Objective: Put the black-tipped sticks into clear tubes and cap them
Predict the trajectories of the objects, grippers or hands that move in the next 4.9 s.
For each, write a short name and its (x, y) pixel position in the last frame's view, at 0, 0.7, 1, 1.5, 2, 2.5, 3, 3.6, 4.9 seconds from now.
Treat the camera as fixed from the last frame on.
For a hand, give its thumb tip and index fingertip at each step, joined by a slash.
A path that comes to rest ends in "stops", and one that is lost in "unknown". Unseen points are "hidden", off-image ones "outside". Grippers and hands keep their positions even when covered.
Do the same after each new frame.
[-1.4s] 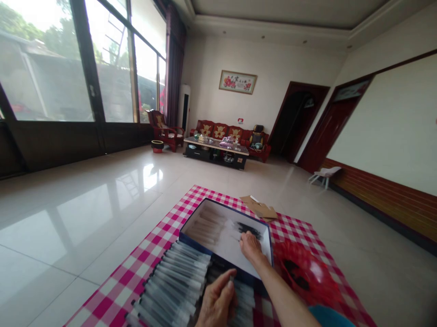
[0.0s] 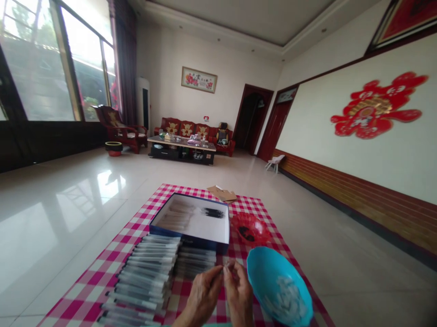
clear pen tube: (221, 273) (227, 250) (226, 249) (223, 248) (221, 243) stops
small black end plug: hidden hidden hidden (242, 228) (226, 238) (223, 238) (219, 239) (219, 242) hidden
left hand: (223, 274)/(229, 273) (227, 248)/(230, 247) (226, 249)/(229, 247) (223, 247)/(228, 245) (220, 244)/(223, 240) (218, 243)/(224, 240) (217, 243)/(223, 241) (215, 244)/(218, 247) (216, 243)/(219, 249)
right hand: (228, 267)/(227, 263) (258, 234)/(251, 231) (251, 235)/(245, 236) (245, 228)/(243, 229) (229, 237)/(227, 233) (225, 236)/(222, 235) (221, 237)/(219, 237) (221, 241)/(219, 240) (224, 237)/(221, 250)

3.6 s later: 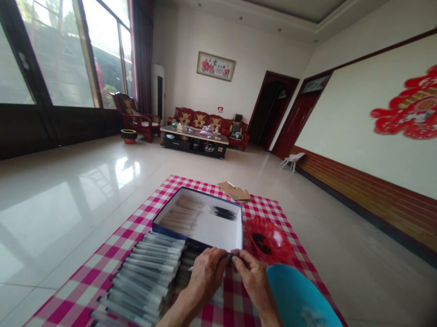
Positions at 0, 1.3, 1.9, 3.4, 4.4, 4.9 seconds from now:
left hand: (225, 257)/(229, 260) (227, 258)/(230, 265) (227, 259)/(229, 265) (226, 260)/(230, 264) (228, 251)/(228, 246) (235, 263)/(234, 257)
right hand: (233, 256)/(230, 252) (237, 251)/(232, 265) (237, 253)/(232, 264) (233, 253)/(231, 268) (271, 307)/(263, 303) (295, 326)/(290, 315)

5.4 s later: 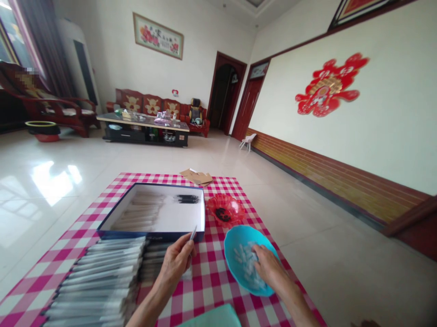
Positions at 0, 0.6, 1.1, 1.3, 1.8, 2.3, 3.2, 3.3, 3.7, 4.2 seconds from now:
clear pen tube: (191, 240) (196, 241) (200, 245) (199, 243) (196, 240) (192, 245) (189, 241) (190, 241) (178, 236) hidden
translucent pen cap: hidden (253, 249) (232, 235) (216, 225) (202, 230) (199, 234) (193, 233) (195, 233) (186, 232) hidden
left hand: (196, 240)/(197, 235) (199, 243)/(202, 239) (202, 249)/(205, 252) (200, 245)/(205, 250) (197, 243)/(203, 241) (196, 241)/(197, 259) (187, 242)/(192, 251) (188, 241)/(192, 251) (176, 241)/(182, 235) (172, 248)/(175, 253)
right hand: (259, 261)/(250, 252) (252, 252)/(250, 250) (233, 235)/(229, 228) (217, 224)/(215, 219) (204, 228)/(203, 225) (204, 230)/(198, 225) (196, 229)/(194, 225) (197, 228)/(194, 224) (211, 219)/(209, 213) (206, 223)/(202, 220)

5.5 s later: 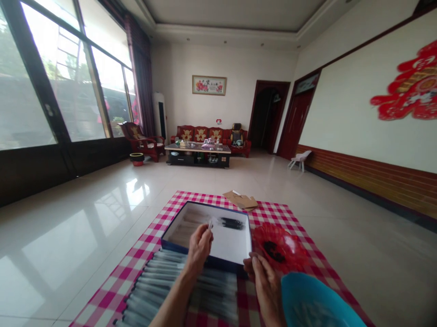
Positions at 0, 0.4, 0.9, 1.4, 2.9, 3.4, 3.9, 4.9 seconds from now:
clear pen tube: (209, 228) (222, 260) (220, 255) (221, 256) (234, 266) stops
black-tipped refill stick: hidden hidden (225, 223) (227, 225) (236, 259) hidden hidden hidden
left hand: (210, 229)/(215, 231) (225, 255)/(231, 254) (220, 252)/(230, 252) (222, 253)/(226, 245) (236, 267)/(240, 260) stops
right hand: (255, 257)/(249, 255) (245, 236)/(244, 234) (229, 226)/(226, 225) (230, 226)/(229, 226) (241, 257)/(237, 255) (276, 244)/(273, 245) unknown

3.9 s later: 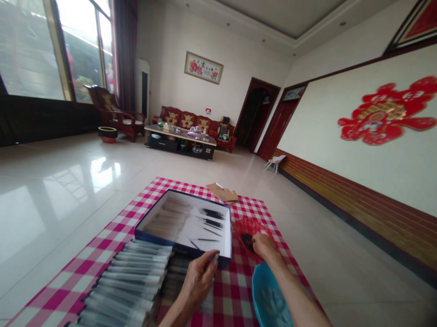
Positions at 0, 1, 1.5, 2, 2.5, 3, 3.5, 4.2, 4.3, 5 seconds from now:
clear pen tube: (214, 259) (216, 257) (212, 259) (214, 258) (216, 258) (217, 259) (216, 258) (193, 245) (189, 241) (184, 245)
left hand: (217, 259)/(220, 254) (215, 260)/(221, 253) (211, 261)/(215, 256) (211, 257)/(215, 263) (213, 260)/(218, 262) (213, 261)/(218, 263) (213, 262)/(217, 265) (196, 239)/(194, 231) (194, 238)/(191, 230) (190, 237)/(190, 234)

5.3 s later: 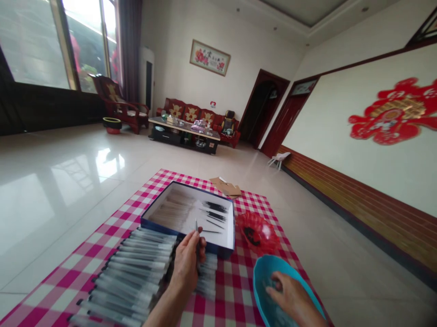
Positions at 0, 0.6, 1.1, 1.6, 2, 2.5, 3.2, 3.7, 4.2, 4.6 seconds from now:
clear pen tube: (198, 242) (217, 262) (226, 287) (224, 294) (222, 290) (223, 295) (221, 293) (219, 290) (220, 286) (224, 285)
translucent pen cap: hidden hidden (267, 282) (232, 281) (238, 282) (234, 285) (227, 285) (227, 283) (228, 282) (231, 280)
left hand: (203, 231)/(203, 229) (223, 249)/(222, 248) (236, 285)/(233, 274) (232, 293)/(234, 282) (227, 295)/(227, 281) (228, 298)/(230, 291) (227, 295)/(221, 315) (216, 296)/(225, 284) (213, 298)/(221, 274) (218, 295)/(224, 281)
right hand: (270, 286)/(269, 281) (273, 295)/(266, 292) (269, 282)/(263, 271) (239, 280)/(236, 272) (241, 279)/(238, 273) (241, 281)/(237, 274) (233, 280)/(229, 269) stops

